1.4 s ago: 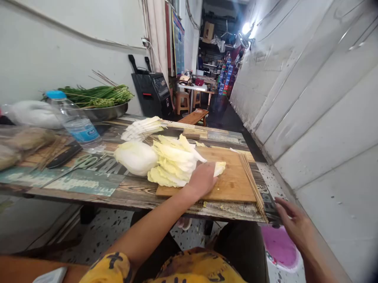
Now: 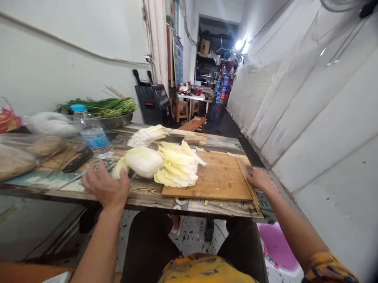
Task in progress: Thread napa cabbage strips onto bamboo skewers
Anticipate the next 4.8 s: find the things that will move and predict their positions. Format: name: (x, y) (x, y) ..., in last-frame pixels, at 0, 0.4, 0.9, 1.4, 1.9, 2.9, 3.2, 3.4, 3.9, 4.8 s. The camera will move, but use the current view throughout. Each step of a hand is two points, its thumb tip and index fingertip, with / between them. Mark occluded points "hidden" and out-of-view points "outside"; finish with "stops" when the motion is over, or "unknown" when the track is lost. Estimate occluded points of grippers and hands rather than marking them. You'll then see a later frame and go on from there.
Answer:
pile of cut cabbage leaves: (178, 164) (182, 167) (185, 162) (177, 163) (201, 161) stops
bamboo skewer: hidden (241, 149) (211, 153) (178, 140) (192, 151) (231, 182) (208, 171) (210, 166) (233, 169) (228, 183)
left hand: (127, 169)/(105, 162) (196, 158)/(199, 155) (190, 183)/(182, 165) (192, 181)/(184, 166) (194, 181)/(197, 167) unknown
right hand: (247, 175)/(248, 172) (243, 163)/(245, 161) (211, 158)/(211, 155) (181, 149)/(181, 147) (201, 161)/(199, 159) (237, 204)/(229, 201) (217, 191)/(219, 200) (212, 185)/(215, 191) (229, 173)/(233, 185) (242, 206)/(232, 201)

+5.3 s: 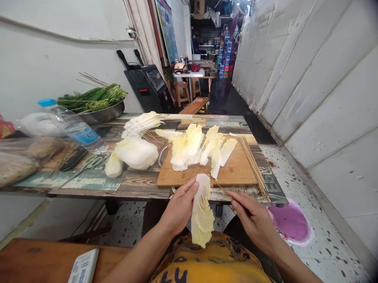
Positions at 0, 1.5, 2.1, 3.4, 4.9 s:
bamboo skewer: (223, 189) (223, 201) (225, 200) (232, 206) (245, 186)
broad cabbage strip: (202, 210) (197, 214) (200, 216) (201, 216) (234, 199)
left hand: (202, 180)/(206, 175) (206, 193)/(208, 196) (205, 191)/(208, 197) (211, 197)/(213, 203) (218, 178)/(227, 175)
right hand: (233, 203)/(223, 193) (242, 214)/(229, 201) (245, 212)/(229, 201) (246, 215)/(235, 208) (255, 200)/(252, 204)

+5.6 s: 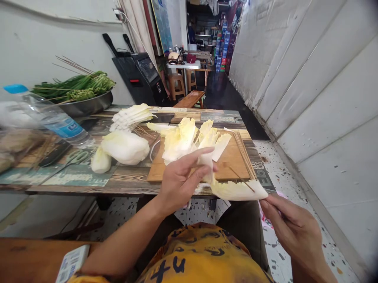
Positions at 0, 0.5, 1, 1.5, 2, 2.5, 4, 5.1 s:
bamboo skewer: (246, 182) (230, 191) (229, 191) (228, 192) (229, 195) stops
broad cabbage strip: (239, 190) (228, 201) (228, 202) (228, 203) (229, 210) (228, 207) (229, 210) (229, 210)
narrow cabbage strip: (207, 166) (199, 196) (197, 192) (197, 191) (198, 195) (196, 194) stops
left hand: (209, 166)/(214, 155) (204, 176)/(207, 179) (204, 175)/(207, 178) (206, 177)/(208, 181) (210, 183)/(211, 187) (205, 177)/(207, 180) stops
right hand: (262, 204)/(255, 199) (250, 206)/(240, 203) (250, 206)/(242, 207) (250, 207)/(241, 206) (250, 209)/(238, 208) stops

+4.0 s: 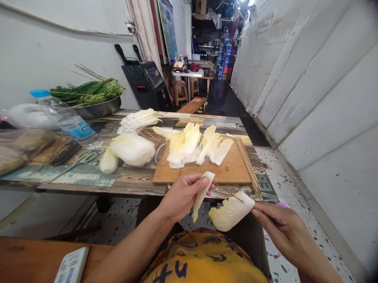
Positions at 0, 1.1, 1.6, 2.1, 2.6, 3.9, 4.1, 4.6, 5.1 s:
bamboo skewer: (234, 196) (233, 197) (233, 197) (232, 196) (232, 196) (243, 188) (242, 187) (254, 184) (253, 185)
broad cabbage strip: (232, 211) (232, 212) (232, 213) (229, 212) (229, 213) (237, 213) (239, 211) (245, 204) (245, 205)
narrow cabbage strip: (201, 194) (201, 194) (202, 195) (202, 196) (201, 198) (229, 199) (230, 197) (238, 191) (238, 192)
tapered cabbage strip: (223, 151) (223, 151) (223, 151) (223, 151) (223, 151) (223, 151) (226, 147) (226, 153) (197, 172)
left hand: (212, 179)/(214, 184) (211, 179)/(213, 184) (212, 181)/(213, 186) (214, 182)/(217, 183) (212, 184)/(213, 194) (215, 164)/(223, 163) (219, 162)/(224, 163) (228, 154)/(232, 152) (196, 158)/(195, 153)
right hand: (254, 212)/(241, 207) (253, 213)/(241, 210) (253, 213)/(241, 209) (251, 210)/(238, 205) (251, 210)/(239, 206) (260, 205)/(249, 206) (261, 207)/(251, 209) (268, 205)/(258, 202) (268, 206)/(257, 202)

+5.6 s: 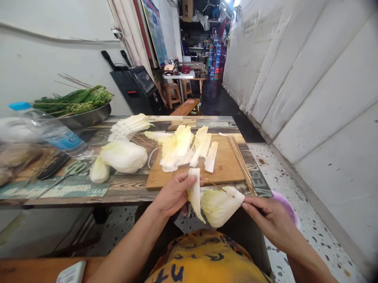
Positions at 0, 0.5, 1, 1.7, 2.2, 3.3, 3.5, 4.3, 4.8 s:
bamboo skewer: (224, 190) (223, 190) (223, 192) (224, 194) (223, 198) (226, 201) (223, 203) stops
broad cabbage strip: (226, 208) (225, 209) (225, 210) (227, 216) (229, 214) (239, 214) (236, 216) stops
narrow cabbage strip: (217, 199) (216, 198) (215, 200) (217, 206) (218, 207) (227, 207) (223, 211) stops
tapered cabbage strip: (195, 193) (197, 197) (196, 198) (199, 197) (201, 197) (202, 207) (200, 206) stops
left hand: (199, 177)/(200, 180) (201, 177)/(204, 183) (202, 178)/(203, 185) (207, 184)/(209, 192) (206, 194)/(209, 183) (199, 197)/(199, 198) (199, 197)/(199, 197) (199, 198)/(200, 199) (200, 198)/(201, 200)
right hand: (243, 204)/(233, 201) (242, 203)/(231, 202) (241, 205)/(231, 205) (244, 208)/(232, 207) (246, 208)/(236, 211) (262, 215)/(250, 216) (256, 216)/(248, 221) (255, 216)/(240, 215) (254, 217)/(240, 217)

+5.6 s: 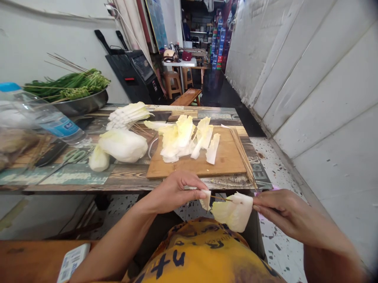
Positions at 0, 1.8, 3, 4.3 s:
bamboo skewer: (226, 199) (243, 184) (232, 178) (230, 182)
broad cabbage strip: (239, 213) (242, 206) (236, 199) (235, 204)
narrow cabbage strip: (226, 208) (233, 194) (228, 190) (226, 193)
tapered cabbage strip: (205, 199) (223, 187) (219, 182) (218, 186)
short cabbage strip: (213, 149) (213, 149) (201, 178) (205, 179)
left hand: (209, 195)/(212, 200) (206, 161)/(210, 162) (208, 165)/(210, 172) (215, 174)/(218, 180)
right hand: (255, 207)/(253, 217) (261, 196)/(252, 198) (254, 194)/(242, 192) (252, 198)/(242, 199)

